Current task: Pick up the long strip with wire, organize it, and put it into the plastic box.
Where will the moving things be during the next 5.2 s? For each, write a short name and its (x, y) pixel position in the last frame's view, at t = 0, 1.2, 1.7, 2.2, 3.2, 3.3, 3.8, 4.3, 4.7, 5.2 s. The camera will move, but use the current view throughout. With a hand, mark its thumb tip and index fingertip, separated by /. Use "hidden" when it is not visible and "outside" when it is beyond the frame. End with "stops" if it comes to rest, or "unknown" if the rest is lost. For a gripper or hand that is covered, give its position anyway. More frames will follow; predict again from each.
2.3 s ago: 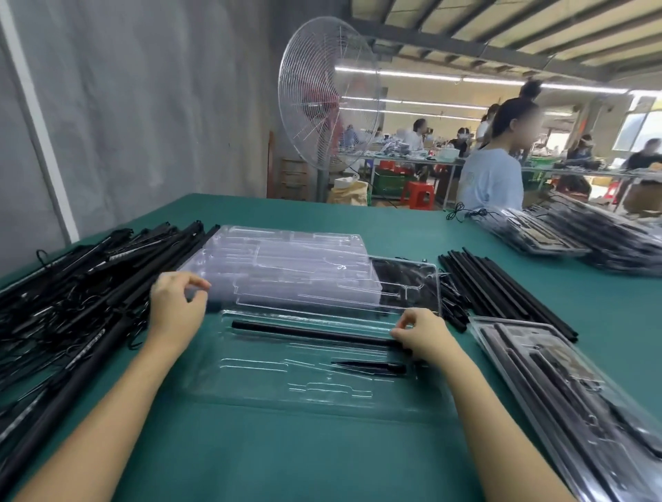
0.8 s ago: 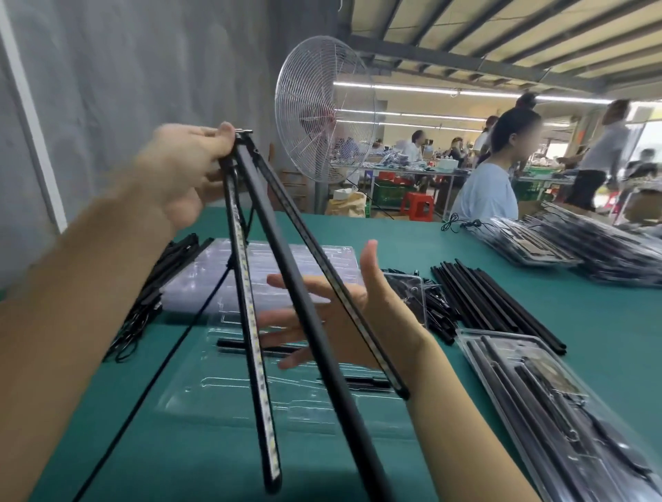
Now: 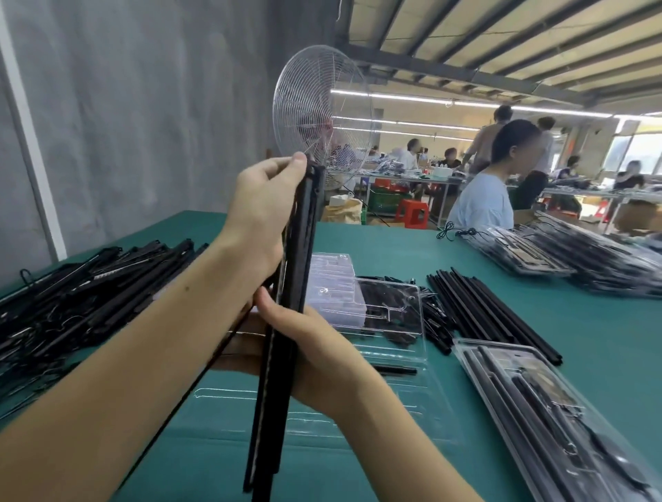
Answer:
black folding LED strip lamp with wire: (288, 316) (277, 344) (509, 220) (472, 209) (443, 354) (442, 360) (443, 311) (376, 340) (290, 364) (291, 365)
left hand: (301, 151)/(318, 170) (385, 78)/(398, 100) (332, 295)/(319, 280) (335, 444)/(319, 427) (264, 424)/(237, 448) (283, 416)/(265, 432) (358, 407)/(361, 446) (263, 433)/(262, 385) (227, 334)/(228, 327) (240, 343)/(230, 350)
right hand: (244, 296)/(214, 309) (251, 334)/(250, 340) (459, 200)/(469, 203) (468, 251)/(467, 264) (436, 410)/(469, 397) (434, 396)/(467, 390) (435, 291)/(439, 303) (360, 338)/(357, 325) (288, 362)/(280, 347) (293, 352)/(283, 347)

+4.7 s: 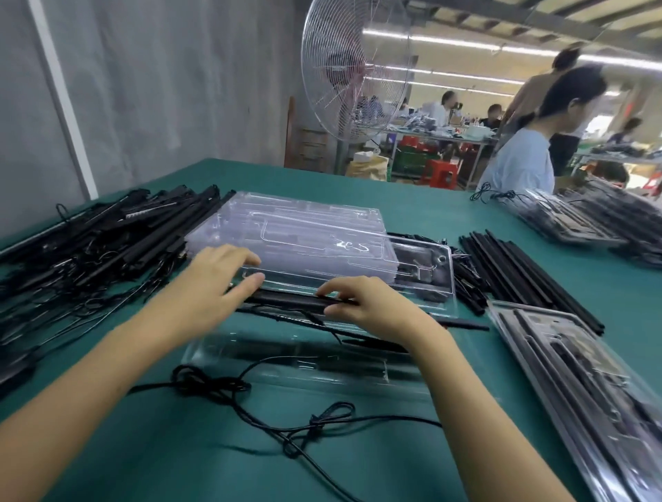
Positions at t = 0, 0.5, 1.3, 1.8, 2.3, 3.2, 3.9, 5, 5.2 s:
black folding LED strip lamp with wire: (329, 308) (330, 311) (355, 306) (340, 312) (336, 326) (330, 321) (333, 326) (327, 326) (327, 328)
left hand: (261, 276)/(261, 270) (274, 286)/(264, 293) (262, 276)/(266, 244) (253, 288)/(252, 281) (249, 301)/(247, 293) (251, 307)/(256, 279) (253, 303)/(267, 285) (258, 316)/(258, 296) (261, 313)/(263, 292)
right hand: (321, 309)/(313, 294) (326, 300)/(315, 295) (354, 286)/(357, 309) (367, 305)/(363, 309) (360, 317)/(358, 321) (348, 324)/(342, 317) (347, 346)/(345, 317) (343, 342)/(344, 315) (359, 331)/(349, 319)

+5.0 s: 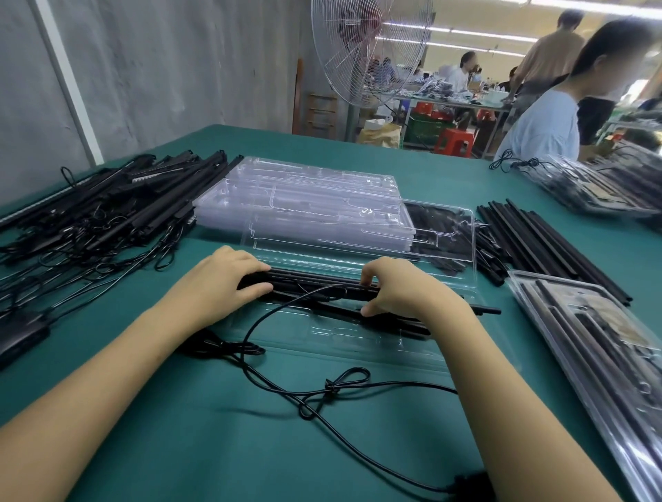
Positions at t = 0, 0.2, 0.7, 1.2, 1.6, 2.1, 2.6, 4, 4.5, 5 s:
left hand: (271, 282)/(270, 263) (274, 279)/(275, 258) (272, 278)/(274, 258) (274, 272)/(273, 256) (275, 276)/(270, 247) (277, 277)/(270, 268) (270, 281)/(268, 274) (256, 284)/(268, 272) stops
right hand: (358, 309)/(358, 283) (374, 299)/(363, 287) (378, 296)/(375, 287) (388, 288)/(396, 290) (394, 290)/(407, 292) (413, 297)/(420, 298) (458, 303)/(459, 303) (264, 310)/(306, 332) (419, 345)/(428, 343) (454, 335)/(460, 333)

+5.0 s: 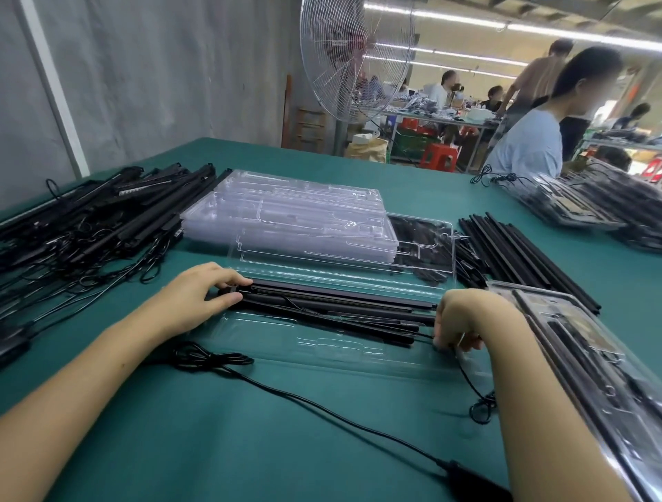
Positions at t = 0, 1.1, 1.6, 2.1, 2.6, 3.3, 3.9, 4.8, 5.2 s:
left hand: (243, 295)/(254, 285) (236, 285)/(250, 288) (239, 285)/(253, 289) (310, 327)/(308, 316) (303, 332)/(315, 337) (328, 353)/(331, 342) (332, 357)/(354, 334) (322, 343)/(348, 321) (307, 326)/(321, 298)
right hand: (436, 344)/(442, 342) outside/(500, 480) (399, 401)/(408, 403) (328, 324)/(325, 319) (345, 348)/(331, 329) (338, 349)/(336, 337) (414, 331)/(430, 326) (460, 349)/(451, 341) (460, 346)/(450, 344)

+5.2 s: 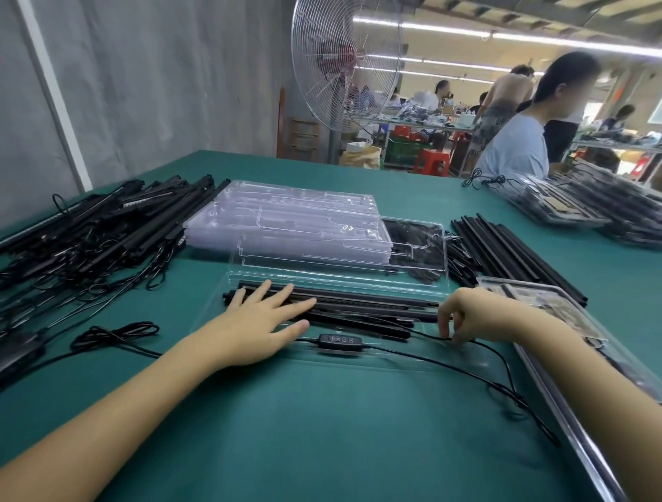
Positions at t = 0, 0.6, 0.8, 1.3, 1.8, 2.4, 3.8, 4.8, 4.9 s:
left hand: (307, 323)/(319, 297) (308, 331)/(325, 308) (319, 331)/(327, 309) (341, 322)/(311, 322) (347, 330)/(347, 307) (355, 320)/(351, 318) (433, 309)/(422, 302) (435, 319)/(427, 313) (441, 323)/(430, 314)
right hand: (453, 339)/(443, 337) (468, 359)/(439, 346) (428, 350)/(442, 356) (444, 393)/(447, 347) (426, 338)/(431, 329) (427, 339)/(445, 335) (442, 340)/(439, 324) (426, 352)/(432, 348) (427, 355)/(445, 350)

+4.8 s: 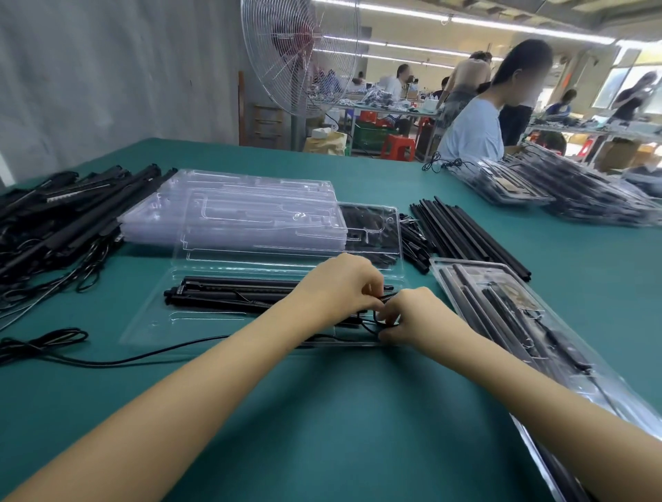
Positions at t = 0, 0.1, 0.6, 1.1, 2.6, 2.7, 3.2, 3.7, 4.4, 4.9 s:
left hand: (385, 302)/(377, 296) (390, 305)/(380, 298) (375, 330)/(367, 326) (382, 301)/(371, 299) (389, 310)/(383, 306) (392, 313)/(387, 309) (405, 323)/(381, 298) (377, 329)/(376, 323) (367, 325)/(364, 315) (366, 333)/(360, 324)
right hand: (379, 335)/(384, 331) (380, 338)/(395, 332) (413, 317)/(399, 309) (407, 332)/(398, 316) (401, 311)/(387, 304) (390, 310)/(383, 302) (399, 320)/(388, 324) (387, 333)/(376, 322) (391, 326)/(383, 321) (390, 309)/(377, 312)

